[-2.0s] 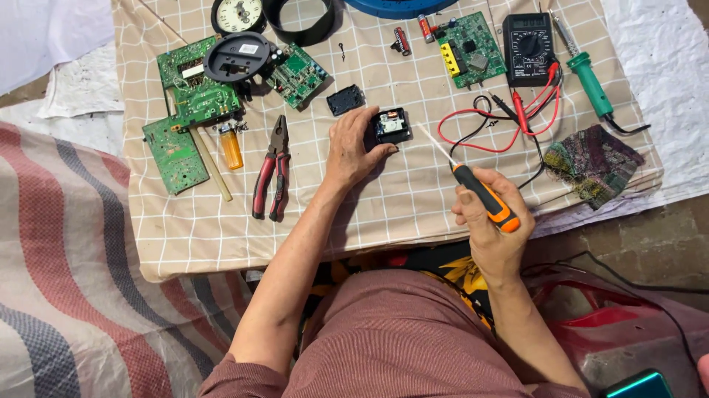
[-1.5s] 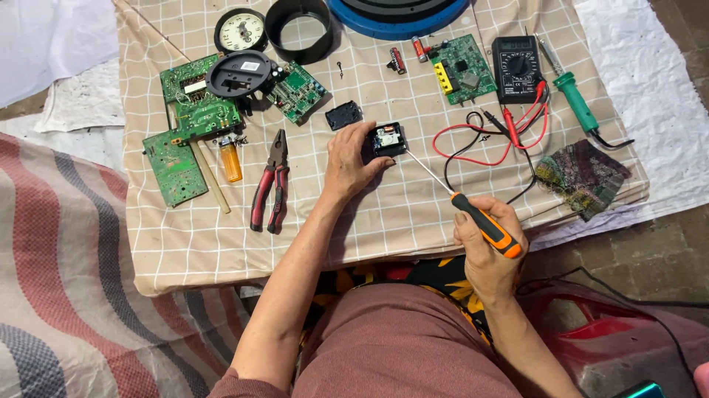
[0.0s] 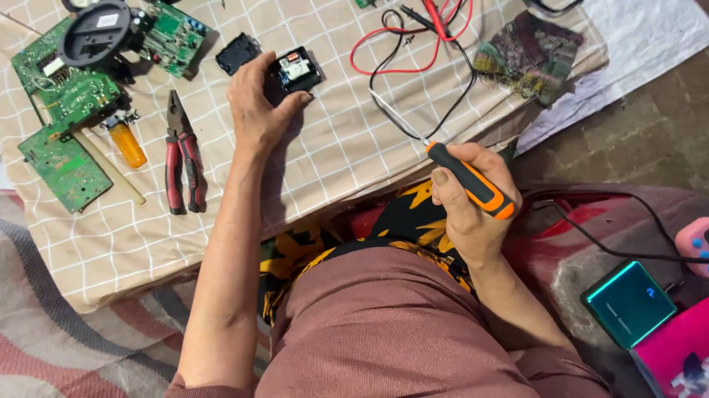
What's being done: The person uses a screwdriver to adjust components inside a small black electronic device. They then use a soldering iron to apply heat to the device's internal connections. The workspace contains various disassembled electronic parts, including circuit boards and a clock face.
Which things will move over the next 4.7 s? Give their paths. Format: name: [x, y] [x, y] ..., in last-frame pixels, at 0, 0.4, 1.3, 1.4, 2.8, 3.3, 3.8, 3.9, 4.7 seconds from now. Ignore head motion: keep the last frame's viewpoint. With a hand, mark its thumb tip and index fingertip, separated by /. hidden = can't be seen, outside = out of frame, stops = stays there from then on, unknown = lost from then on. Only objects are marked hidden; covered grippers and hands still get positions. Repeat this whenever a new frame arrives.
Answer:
orange and black screwdriver: [450, 163] [457, 152] [439, 78] [399, 76] outside outside outside stops
small black clock mechanism: [295, 71] [301, 68] [299, 61] [298, 64] [297, 25] stops
left hand: [308, 94]/[272, 52] [311, 93]/[279, 50] [312, 92]/[273, 46] [309, 93]/[272, 48] [308, 53]/[279, 5] stops
right hand: [439, 170]/[455, 151] [451, 162]/[460, 145] [456, 71]/[441, 79] [389, 71]/[395, 64] outside outside outside outside outside

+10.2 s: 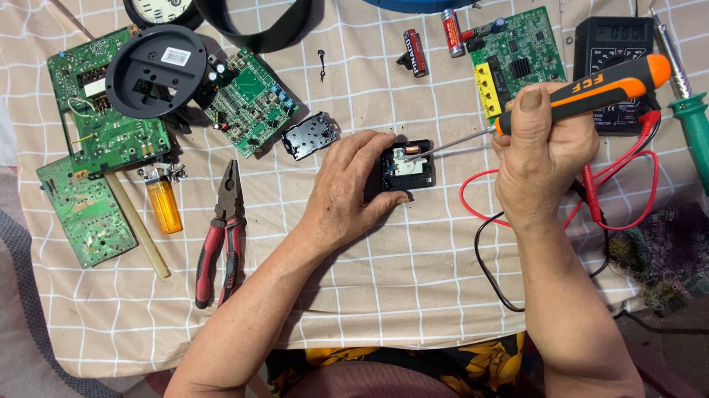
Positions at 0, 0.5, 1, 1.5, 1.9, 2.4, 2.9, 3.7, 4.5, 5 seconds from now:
orange and black screwdriver: [530, 114] [525, 116] [536, 110] [530, 110] [525, 115] outside outside [444, 135] [418, 162] [418, 162]
small black clock mechanism: [409, 165] [408, 163] [408, 164] [407, 165] [409, 164] [411, 168] [404, 169] [364, 143] [367, 135] [370, 138]
green soldering iron: [691, 114] [691, 114] [691, 114] [691, 114] [691, 114] [691, 114] [691, 114] [691, 114] [691, 114] outside
left hand: [408, 196]/[394, 138] [407, 195]/[394, 137] [406, 195]/[393, 137] [408, 196]/[394, 138] [409, 195]/[395, 139] [410, 201]/[396, 138] [405, 200]/[387, 136] [375, 174]/[330, 120] [380, 165]/[332, 111] [386, 166]/[337, 113]
right hand: [535, 92]/[520, 107] [529, 94]/[515, 106] [541, 85]/[529, 98] [534, 88]/[521, 103] [532, 94]/[517, 109] outside outside [468, 154]/[437, 119] [610, 66]/[618, 53] outside

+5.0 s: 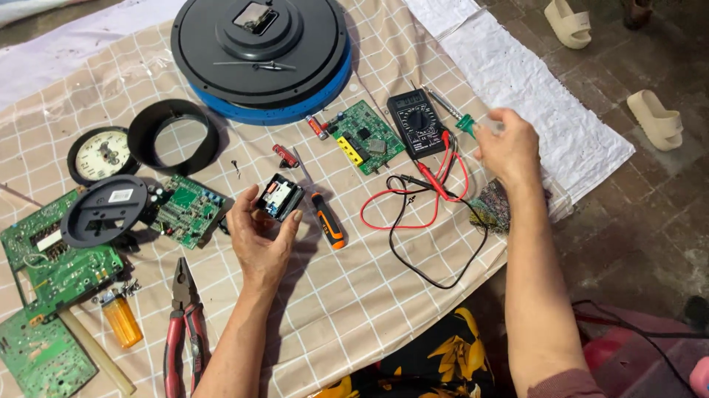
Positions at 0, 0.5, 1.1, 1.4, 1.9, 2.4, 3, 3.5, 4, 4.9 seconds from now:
small black clock mechanism: [279, 197] [276, 196] [280, 195] [289, 198] [296, 199] [301, 201] stops
green soldering iron: [472, 128] [474, 129] [556, 72] [464, 28] [444, 64] [422, 68] [408, 71] [406, 74] [400, 81] [363, 127]
left hand: [297, 212]/[251, 188] [295, 211]/[247, 188] [295, 213]/[253, 187] [305, 218]/[255, 184] [313, 222]/[267, 185] [317, 223]/[278, 190] [317, 220]/[280, 186] [318, 221]/[282, 189] stops
right hand: [480, 125]/[487, 115] [484, 122]/[492, 124] [575, 29]/[596, 10] [526, 9]/[482, 50] [444, 76]/[433, 82] [422, 85]/[421, 97] [413, 85]/[414, 96] [412, 83]/[413, 95] [412, 85]/[416, 104] [383, 145]/[373, 156]

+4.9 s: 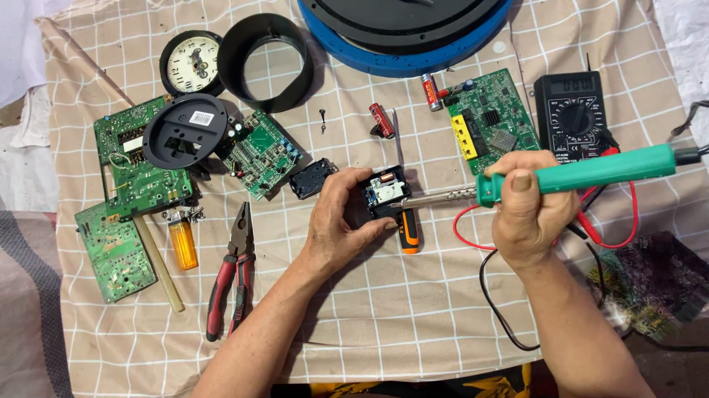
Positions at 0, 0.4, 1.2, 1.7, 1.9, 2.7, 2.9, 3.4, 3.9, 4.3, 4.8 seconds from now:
green soldering iron: [534, 184] [532, 185] [519, 189] [514, 190] [511, 191] [507, 190] [506, 189] [666, 152] [675, 119] [659, 113] [649, 113]
right hand: [525, 174]/[497, 172] [521, 176]/[495, 172] [506, 178]/[485, 170] [498, 178]/[481, 166] [495, 180]/[481, 165] [486, 185]/[476, 171] [484, 185]/[474, 171] [663, 129]/[621, 131] [667, 91]/[644, 108] [651, 86]/[630, 106] [637, 85]/[619, 109]

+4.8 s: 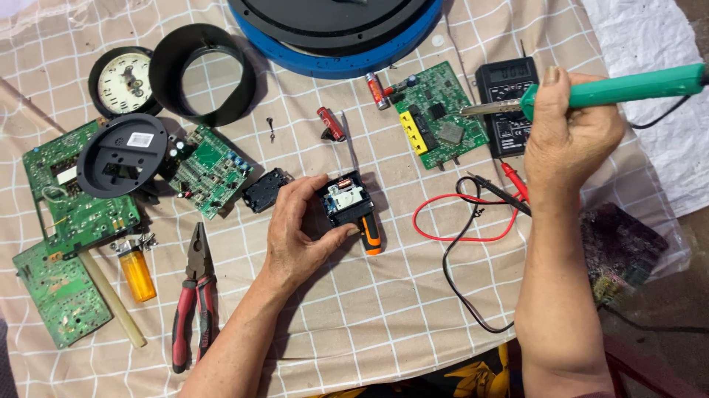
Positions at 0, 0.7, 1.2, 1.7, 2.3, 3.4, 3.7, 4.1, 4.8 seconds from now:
green soldering iron: [574, 95] [585, 123] [508, 152] [492, 153] [489, 154] [483, 164] [475, 168] [475, 168] [480, 172]
right hand: [559, 70]/[548, 93] [591, 99]/[566, 113] [497, 138]/[474, 145] [479, 139]/[458, 149] [477, 140]/[456, 150] [470, 152]/[451, 159] [463, 156]/[445, 160] [461, 157]/[445, 161] [466, 163]/[445, 163]

